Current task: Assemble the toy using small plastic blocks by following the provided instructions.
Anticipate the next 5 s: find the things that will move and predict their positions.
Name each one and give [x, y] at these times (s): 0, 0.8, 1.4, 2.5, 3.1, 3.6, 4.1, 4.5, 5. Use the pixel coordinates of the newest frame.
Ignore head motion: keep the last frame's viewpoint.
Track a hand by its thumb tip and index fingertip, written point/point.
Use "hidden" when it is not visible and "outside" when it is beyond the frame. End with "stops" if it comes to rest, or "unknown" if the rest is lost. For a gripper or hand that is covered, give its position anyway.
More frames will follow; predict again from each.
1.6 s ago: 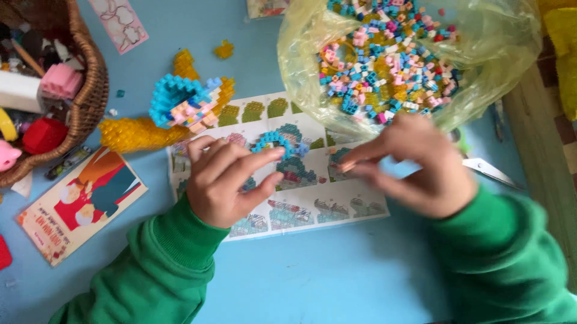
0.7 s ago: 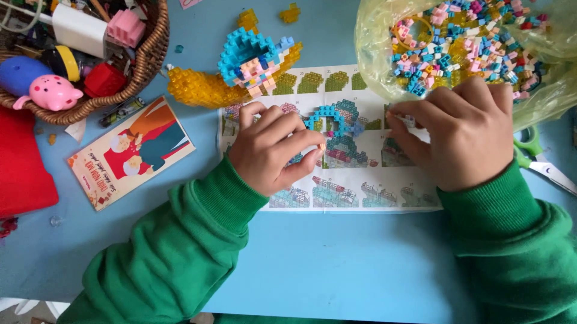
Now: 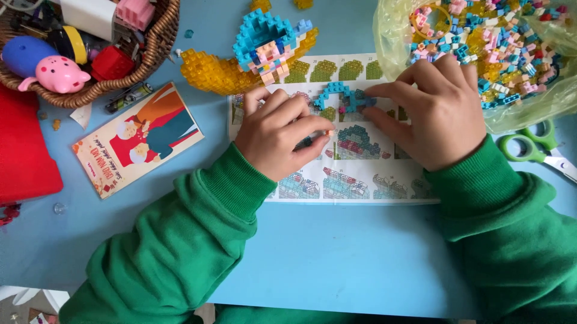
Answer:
blue ring-shaped block assembly: [341, 97] [348, 79] [347, 95] [347, 110] [346, 112] [345, 121] stops
tiny peach block: [328, 133] hidden hidden [327, 146] [324, 145] [335, 134] stops
left hand: [329, 126]/[327, 129] [322, 129]/[337, 131] [318, 125]/[325, 131] [328, 139]/[323, 145] [324, 143]/[319, 142] [335, 128]/[330, 131] [339, 129]/[334, 132] stops
right hand: [361, 110]/[370, 86] [371, 95]/[376, 77] [367, 109]/[373, 86] [367, 129]/[376, 105] [364, 131]/[373, 108] [363, 137]/[370, 112] stops

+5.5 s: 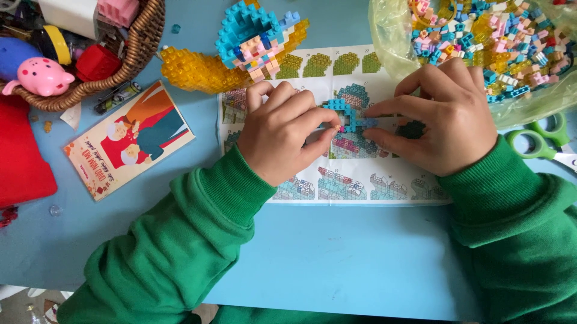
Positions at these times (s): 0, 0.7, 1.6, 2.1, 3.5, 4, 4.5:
blue ring-shaped block assembly: [344, 115] [346, 115] [345, 120] [354, 130] stops
left hand: [335, 120]/[333, 126] [337, 123]/[330, 127] [321, 118]/[324, 151] [320, 128]/[324, 150] [330, 141]/[326, 151] [335, 148]/[328, 151] [337, 153]/[335, 151]
right hand: [363, 133]/[368, 107] [364, 133]/[367, 106] [358, 133]/[364, 110] [473, 53]/[478, 41] [457, 133]/[460, 107] [505, 61]/[514, 32] outside

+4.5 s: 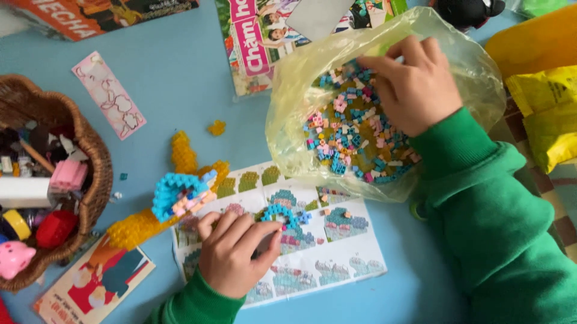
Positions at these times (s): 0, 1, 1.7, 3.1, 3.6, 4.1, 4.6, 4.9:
tiny magenta block: hidden hidden hidden hidden [273, 219] [275, 228] [278, 237] [283, 235]
left hand: [279, 229]/[277, 228] [285, 230]/[283, 228] [283, 230]/[283, 231] [269, 224]/[278, 212] [277, 220]/[274, 202] [279, 221]/[278, 216] [283, 229]/[281, 224] [287, 230]/[283, 228]
right hand: [379, 72]/[362, 54] [336, 113]/[319, 113] [324, 120]/[323, 115] [276, 218]/[268, 206] [287, 221]/[285, 208] [287, 222]/[287, 209] [302, 232]/[295, 198] [306, 226]/[302, 200]

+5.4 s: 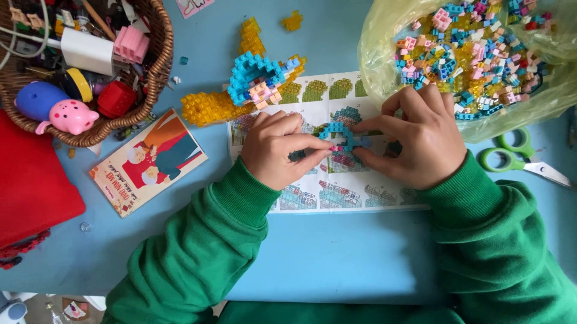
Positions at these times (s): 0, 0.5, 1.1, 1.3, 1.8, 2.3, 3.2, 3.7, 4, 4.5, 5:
blue ring-shaped block assembly: [342, 137] [342, 137] [346, 140] [344, 143] [344, 137] [344, 137] [344, 137] [344, 137] [344, 137] [335, 125] [337, 127]
tiny magenta block: [334, 148] [334, 150] [338, 151] [338, 152] [332, 149] [332, 149] [332, 149] [330, 143] [330, 139] [328, 134] [330, 135]
tiny turquoise block: hidden hidden hidden hidden hidden hidden [434, 119] [336, 132] [327, 124] [319, 152] [319, 153]
left hand: [332, 148]/[331, 144] [328, 146]/[326, 148] [304, 142]/[312, 169] [321, 139]/[317, 156] [320, 144]/[325, 146] [328, 141]/[323, 148] [326, 146]/[328, 147] [326, 139]/[340, 129] [324, 130]/[326, 121] [316, 154]/[318, 146] [315, 152]/[315, 153]
right hand: [354, 152]/[357, 124] [354, 152]/[356, 124] [352, 151]/[358, 124] [364, 152]/[367, 117] [442, 128]/[432, 119] [480, 99]/[489, 91] [433, 126]/[442, 107] [336, 132]/[334, 118] [341, 132]/[335, 109] [353, 133]/[357, 112] [345, 140]/[346, 123]

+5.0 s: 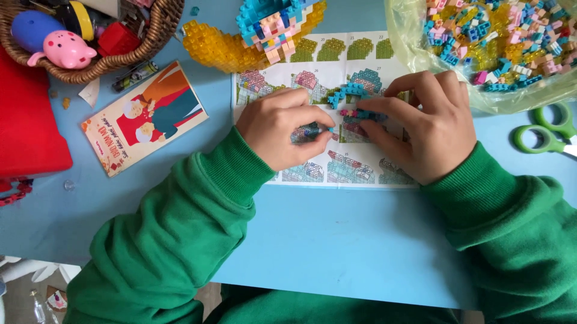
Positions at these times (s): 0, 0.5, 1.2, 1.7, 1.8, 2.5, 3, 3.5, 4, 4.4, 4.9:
tiny turquoise block: [332, 130] [346, 112] [346, 111] [346, 111] [346, 112] hidden hidden hidden hidden hidden hidden
left hand: [328, 129]/[328, 128] [343, 111]/[347, 103] [340, 110]/[347, 102] [340, 111]/[346, 103] [340, 110]/[346, 102] [341, 110]/[345, 110] [336, 110]/[345, 107] [335, 116]/[349, 98] [330, 119]/[338, 117] [327, 126]/[334, 118] [328, 128]/[335, 119]
right hand: [358, 118]/[360, 101] [364, 118]/[363, 106] [364, 120]/[363, 108] [365, 118]/[361, 109] [365, 118]/[361, 109] [366, 118]/[362, 108] [367, 117]/[363, 110] [366, 119]/[360, 108] [517, 59]/[531, 48] [478, 74]/[483, 55] [491, 56]/[490, 43]

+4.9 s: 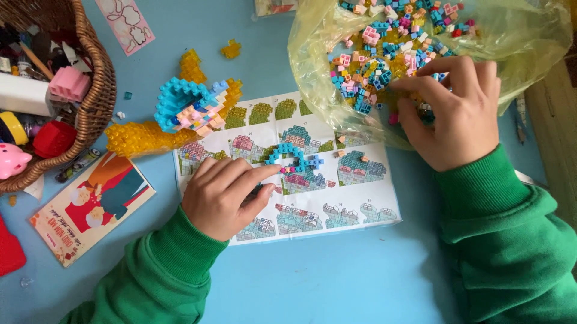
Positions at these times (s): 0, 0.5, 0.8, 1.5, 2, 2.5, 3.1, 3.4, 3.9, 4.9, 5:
blue ring-shaped block assembly: [290, 158] [290, 158] [290, 158] [290, 158] [291, 161] [283, 160] [283, 164] stops
tiny blue block: hidden hidden hidden [379, 67] [293, 179] [297, 184] [298, 186] [303, 179] [302, 178] stops
left hand: [270, 181]/[275, 170] [269, 181]/[276, 171] [269, 183]/[276, 171] [255, 175]/[275, 161] [265, 159]/[271, 169] [258, 178]/[273, 163] [270, 179]/[277, 169] [276, 180]/[288, 167] stops
right hand: [402, 93]/[398, 81] [386, 105]/[376, 84] [401, 93]/[395, 87] [383, 60]/[393, 56] [298, 187]/[300, 177] [307, 188]/[299, 174] [303, 191]/[302, 182] [307, 181]/[309, 171] [307, 178]/[307, 169] [299, 173]/[304, 173] [300, 175]/[310, 167]

